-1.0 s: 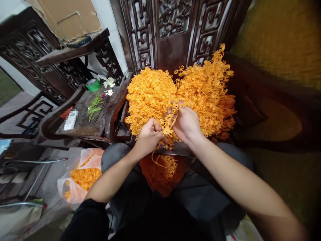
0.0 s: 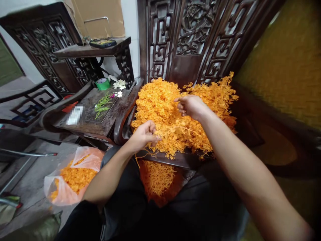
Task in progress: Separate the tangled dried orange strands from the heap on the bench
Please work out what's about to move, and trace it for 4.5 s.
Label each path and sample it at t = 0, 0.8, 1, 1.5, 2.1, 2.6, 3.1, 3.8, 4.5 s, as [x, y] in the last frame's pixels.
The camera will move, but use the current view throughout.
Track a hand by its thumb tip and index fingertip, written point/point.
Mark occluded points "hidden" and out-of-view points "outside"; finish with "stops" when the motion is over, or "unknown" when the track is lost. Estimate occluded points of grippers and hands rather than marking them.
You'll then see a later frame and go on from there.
thin orange branching sprig: [165, 134] [159, 141] [156, 130] [158, 125] [158, 131] [155, 129] [154, 135] [156, 117] [165, 149]
left hand: [163, 140]/[151, 131] [162, 138]/[148, 131] [158, 131]/[146, 127] [154, 127]/[141, 125] [157, 132]/[145, 130] [154, 139]/[146, 137] [155, 139]/[145, 132] [157, 128]/[158, 132] [173, 145]/[161, 154]
right hand: [180, 98]/[177, 99] [193, 91]/[190, 91] [186, 95]/[182, 91] [170, 114]/[165, 122] [185, 92]/[181, 85] [158, 129]/[154, 126] [179, 88]/[180, 83] [174, 78]/[172, 92] [166, 73]/[167, 81]

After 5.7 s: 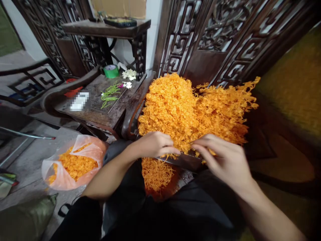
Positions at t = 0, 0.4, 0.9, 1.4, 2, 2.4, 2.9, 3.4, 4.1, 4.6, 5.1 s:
thin orange branching sprig: [172, 154] [177, 143] [173, 130] [171, 130] [166, 126] [167, 129] [173, 155] hidden hidden hidden hidden
tangled bunch of orange sprigs: hidden hidden hidden hidden hidden hidden hidden hidden [260, 107] outside [273, 110]
left hand: [179, 152]/[169, 154] [174, 138]/[174, 141] [169, 133]/[168, 134] [164, 130]/[160, 131] [160, 117]/[152, 117] [162, 120]/[149, 120] [174, 148]/[177, 143] unknown
right hand: [195, 150]/[190, 151] [197, 150]/[195, 150] [178, 132]/[174, 130] [195, 109]/[198, 106] [190, 103]/[190, 105] [175, 134]/[177, 135] [197, 97]/[197, 100] [211, 81]/[220, 66] [245, 114]/[247, 113] outside outside

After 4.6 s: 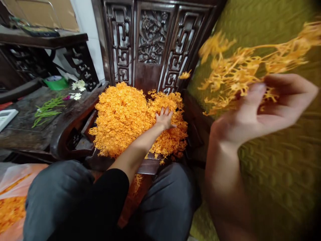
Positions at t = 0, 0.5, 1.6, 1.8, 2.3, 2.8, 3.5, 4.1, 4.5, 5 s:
tangled bunch of orange sprigs: [246, 70] [152, 112] [88, 148] [91, 149] [84, 158] [94, 146] [84, 166] [96, 164] [93, 165] [88, 167]
left hand: [177, 126]/[173, 111] [128, 114]/[134, 96] [100, 133]/[101, 127] [102, 134]/[107, 139] [99, 136]/[98, 140] [95, 126]/[94, 132] [108, 148]/[105, 149] [108, 147]/[108, 122] [101, 148]/[109, 125] [104, 146]/[110, 135]
right hand: [256, 85]/[258, 75] [173, 119]/[180, 108] [95, 112]/[101, 107] [101, 107]/[108, 117] [134, 102]/[137, 108] [112, 122]/[119, 129] [144, 95]/[142, 106] [103, 159]/[105, 130] [102, 151]/[107, 144] [105, 144]/[102, 146]

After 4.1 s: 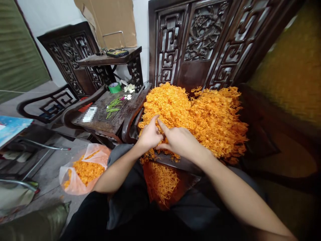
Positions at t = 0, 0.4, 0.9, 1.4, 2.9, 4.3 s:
tangled bunch of orange sprigs: [152, 149] [151, 149] [151, 148] [144, 142] [152, 140] [155, 140]
left hand: [162, 137]/[160, 116] [157, 136]/[160, 119] [163, 134]/[165, 127] [157, 119]/[151, 113] [161, 123]/[156, 121] [159, 120]/[155, 121]
right hand: [158, 146]/[159, 122] [160, 138]/[162, 134] [165, 132]/[162, 134] [181, 120]/[183, 125] [156, 133]/[158, 125] [186, 92]/[190, 91]

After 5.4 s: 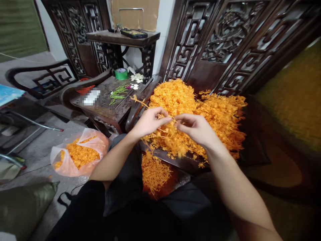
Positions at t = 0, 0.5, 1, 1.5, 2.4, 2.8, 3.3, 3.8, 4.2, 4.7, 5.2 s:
tangled bunch of orange sprigs: [167, 134] [158, 122] [166, 143] [176, 147] [183, 151] [176, 140] [190, 144] [195, 141] [200, 145] [196, 150] [196, 152]
left hand: [173, 121]/[168, 120] [148, 119]/[157, 105] [167, 132]/[164, 136] [178, 123]/[171, 108] [178, 117]/[172, 115] [186, 120]/[174, 123] [189, 104]/[181, 112] [191, 89]/[179, 100] [201, 119]/[189, 118] [206, 130]/[199, 133] [219, 137]/[197, 141]
right hand: [174, 125]/[172, 121] [203, 121]/[195, 121] [171, 140]/[161, 140] [176, 120]/[177, 132] [177, 114]/[174, 118] [181, 114]/[180, 124] [196, 115]/[192, 121] [196, 115]/[196, 125] [193, 119]/[191, 125] [185, 127]/[183, 129] [185, 130]/[185, 134]

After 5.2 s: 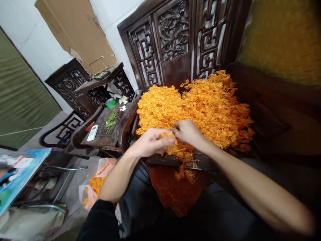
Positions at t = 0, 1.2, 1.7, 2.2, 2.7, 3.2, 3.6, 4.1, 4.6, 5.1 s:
tangled bunch of orange sprigs: [183, 151] [230, 122] [205, 125] [181, 128] [158, 131] [164, 115] [167, 126] [162, 131] [172, 127] [159, 131]
left hand: [177, 135]/[171, 143] [169, 102]/[165, 96] [163, 92]/[159, 84] [187, 134]/[183, 125] [156, 125]/[159, 117] [156, 129]/[160, 132] [162, 126]/[159, 121] [162, 128]/[157, 126] [151, 119]/[147, 121] [153, 121]/[156, 120]
right hand: [173, 131]/[174, 135] [219, 86]/[227, 96] unknown

